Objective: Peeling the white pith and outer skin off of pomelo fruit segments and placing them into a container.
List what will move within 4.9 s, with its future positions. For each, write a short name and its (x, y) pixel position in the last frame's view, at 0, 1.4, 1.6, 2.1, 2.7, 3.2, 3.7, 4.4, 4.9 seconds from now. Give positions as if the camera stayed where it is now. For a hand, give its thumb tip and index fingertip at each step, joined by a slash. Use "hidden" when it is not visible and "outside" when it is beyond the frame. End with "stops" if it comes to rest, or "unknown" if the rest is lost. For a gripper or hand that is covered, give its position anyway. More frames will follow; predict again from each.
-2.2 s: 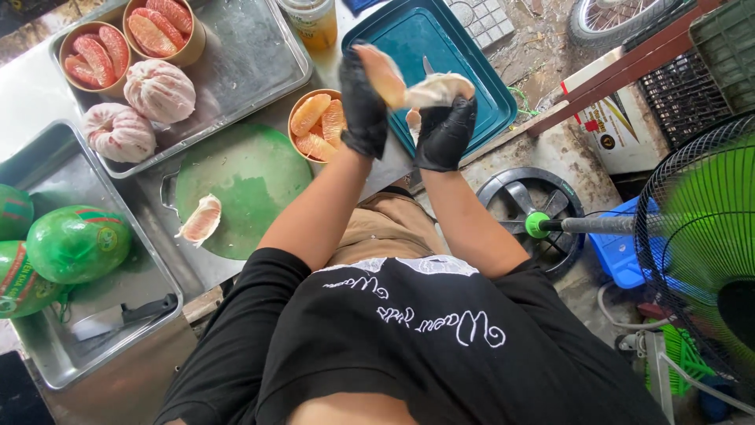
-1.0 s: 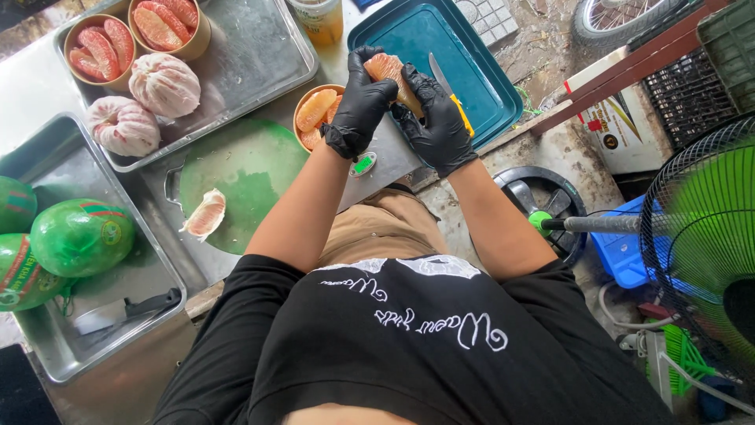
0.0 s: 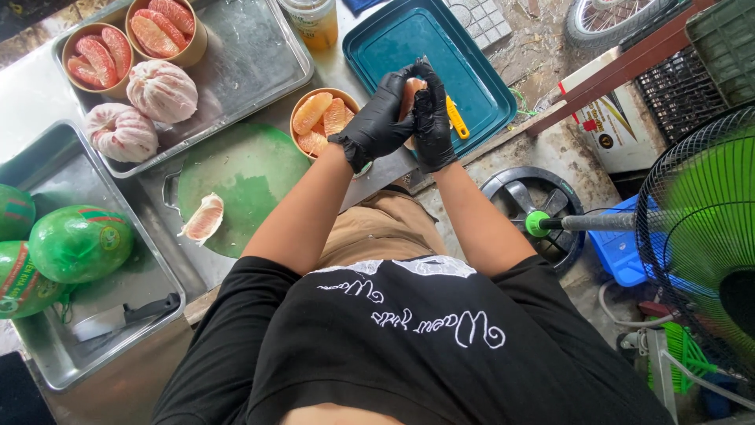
pomelo segment: (410, 102) (280, 96) (222, 107) (242, 142) (314, 127) (380, 95) (384, 59) (352, 35) (422, 77)
peeled pomelo segment: hidden (406, 87) (399, 72) (367, 99) hidden hidden hidden hidden hidden
left hand: (418, 115)/(415, 67) (261, 90)/(273, 79) (200, 104)/(212, 91) (221, 137)/(225, 118) (281, 117)/(287, 88) (370, 64)/(387, 67) (369, 38)/(381, 37) (321, 20)/(347, 19) (421, 18)/(431, 52)
right hand: (422, 95)/(421, 68) (415, 52)/(396, 67) (408, 39)/(389, 54) (361, 92)/(380, 75) (333, 112)/(336, 107) (386, 85)/(383, 79) (433, 61)/(426, 52) (461, 110)/(463, 92) (436, 84)/(426, 52)

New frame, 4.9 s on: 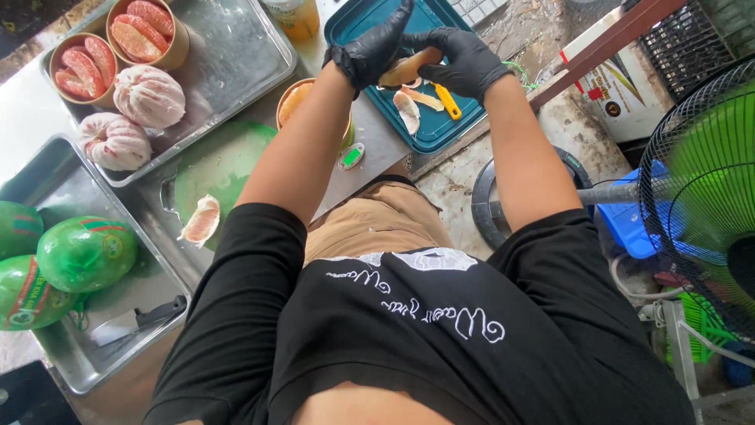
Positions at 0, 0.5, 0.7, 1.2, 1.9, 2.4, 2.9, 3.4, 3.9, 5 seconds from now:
brown paper bowl: (301, 109) (301, 109) (301, 109) (301, 109) (301, 109) (301, 109) (301, 109) (301, 109) (301, 109) (283, 146)
pomelo segment: (408, 66) (394, 38) (398, 50) (410, 61) (392, 53) (388, 36) (342, 61) (323, 116) (303, 137) (318, 135)
piece of pomelo membrane: hidden hidden hidden hidden (420, 59) (418, 49) (428, 74) (417, 70) (391, 79) (391, 79)
left hand: (402, 7)/(417, 41) (383, 32)/(392, 15) (391, 35)/(396, 20) (406, 41)/(416, 31) (370, 14)/(406, 21) (376, 18)/(402, 27) (340, 34)/(354, 55) (335, 126)/(297, 106) (302, 146)/(286, 145) (298, 161)/(297, 176)
right hand: (422, 71)/(409, 40) (401, 65)/(405, 59) (405, 65)/(402, 60) (415, 62)/(411, 71) (439, 53)/(424, 38) (407, 54)/(405, 48) (424, 97)/(456, 55) (405, 104)/(429, 51) (307, 123)/(297, 110) (340, 142)/(340, 131)

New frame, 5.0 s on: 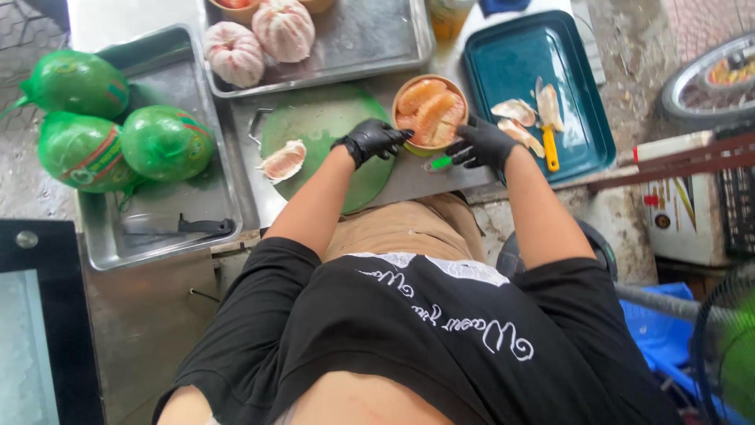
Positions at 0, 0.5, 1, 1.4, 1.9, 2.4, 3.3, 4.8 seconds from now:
yellow-handled knife: (547, 130) (547, 130) (547, 130) (547, 130) (547, 130) (536, 108) (516, 113) hidden
brown paper bowl: (429, 113) (423, 71) outside outside stops
pomelo wedge with white pith: (283, 161) (283, 161) (283, 161) (283, 161) (294, 143) (303, 136) (284, 140) (330, 155)
pomelo segment: (434, 116) (431, 70) outside outside stops
left hand: (411, 131)/(399, 145) (375, 169)/(368, 165) (378, 171)/(369, 166) (379, 176)/(371, 167) (300, 161)/(284, 127) (318, 144)/(298, 127) (268, 133)/(281, 127) (323, 148)/(325, 143)
right hand: (453, 131)/(453, 121) (461, 89)/(450, 90) outside (447, 76)/(433, 81) (492, 126)/(498, 115) (527, 131)/(551, 111) (505, 137)/(510, 139) unknown

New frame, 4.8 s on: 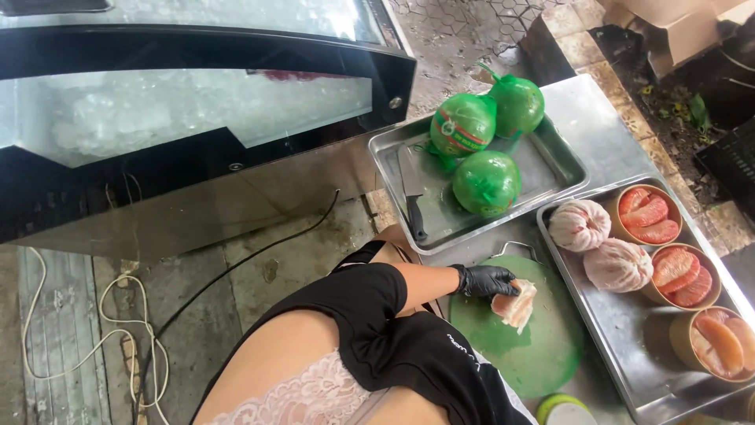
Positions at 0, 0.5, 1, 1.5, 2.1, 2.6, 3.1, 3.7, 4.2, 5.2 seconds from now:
pomelo wedge with white pith: (516, 303) (525, 297) (535, 296) (514, 280) (535, 271) outside outside outside outside outside
left hand: (517, 293)/(519, 289) (532, 286)/(532, 289) (540, 284)/(540, 291) (513, 264)/(517, 267) (534, 254)/(542, 261) outside outside outside outside outside

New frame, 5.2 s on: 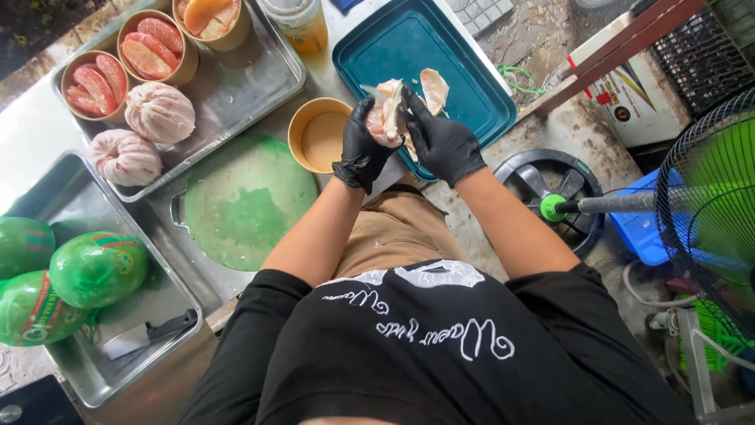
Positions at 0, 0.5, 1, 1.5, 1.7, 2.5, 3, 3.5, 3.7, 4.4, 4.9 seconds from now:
yellow-handled knife: (373, 92) (373, 80) (384, 80) (437, 109) (436, 111) (433, 96) (446, 91) (449, 92) (450, 116) (447, 100) (447, 100)
pomelo wedge with white pith: (387, 112) (382, 110) (385, 115) (389, 121) (389, 106) (403, 113) (408, 120) (359, 77) (331, 74) (371, 79) (325, 117)
left hand: (368, 96)/(391, 91) (365, 93)/(386, 90) (367, 96)/(391, 91) (372, 100)/(397, 99) (367, 88)/(400, 85) (382, 105)/(392, 93) (412, 124)/(404, 92) (343, 70)/(337, 57) (312, 64)/(313, 48) (367, 85)/(372, 73) (295, 103)/(317, 95)
right hand: (407, 118)/(405, 76) (405, 110)/(404, 67) (407, 106)/(404, 71) (439, 97)/(424, 105) (440, 101)/(424, 119) (422, 107)/(421, 114) (435, 101)/(435, 109) (442, 99)/(448, 104) (444, 105)/(457, 108) (386, 82)/(383, 49) (354, 74)/(336, 69)

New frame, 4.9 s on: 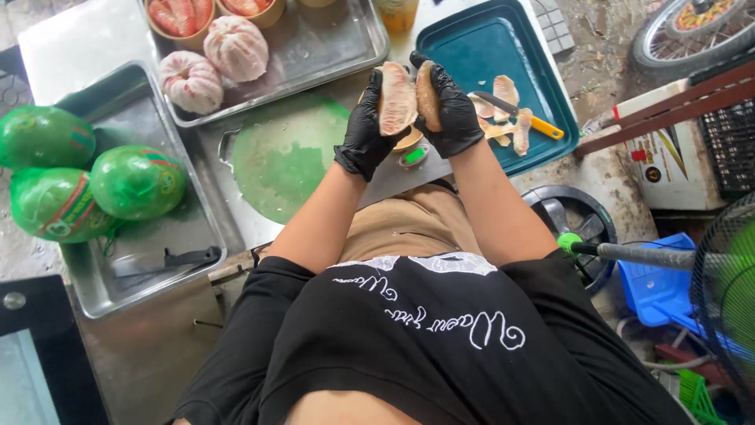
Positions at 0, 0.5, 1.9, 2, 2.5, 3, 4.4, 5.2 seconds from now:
yellow-handled knife: (521, 114) (521, 114) (521, 114) (521, 114) (521, 114) (521, 114) (522, 121) (465, 85)
pomelo wedge with white pith: (396, 98) (314, 114) (420, 111) (421, 114) (425, 120) (429, 99) (449, 96) (451, 93)
peeled pomelo segment: (428, 96) (380, 99) stops
left hand: (373, 76)/(396, 74) (292, 96)/(319, 97) (420, 109)/(425, 86) (420, 111)/(426, 89) (408, 102)/(422, 91) (422, 88)/(418, 66) (434, 89)/(439, 72) (445, 102)/(450, 89)
right hand: (438, 65)/(420, 56) (384, 111)/(368, 86) (426, 124)/(435, 119) (428, 127)/(434, 122) (455, 101)/(446, 105) (463, 102)/(461, 107) (528, 126)/(539, 97) (471, 117)/(494, 70)

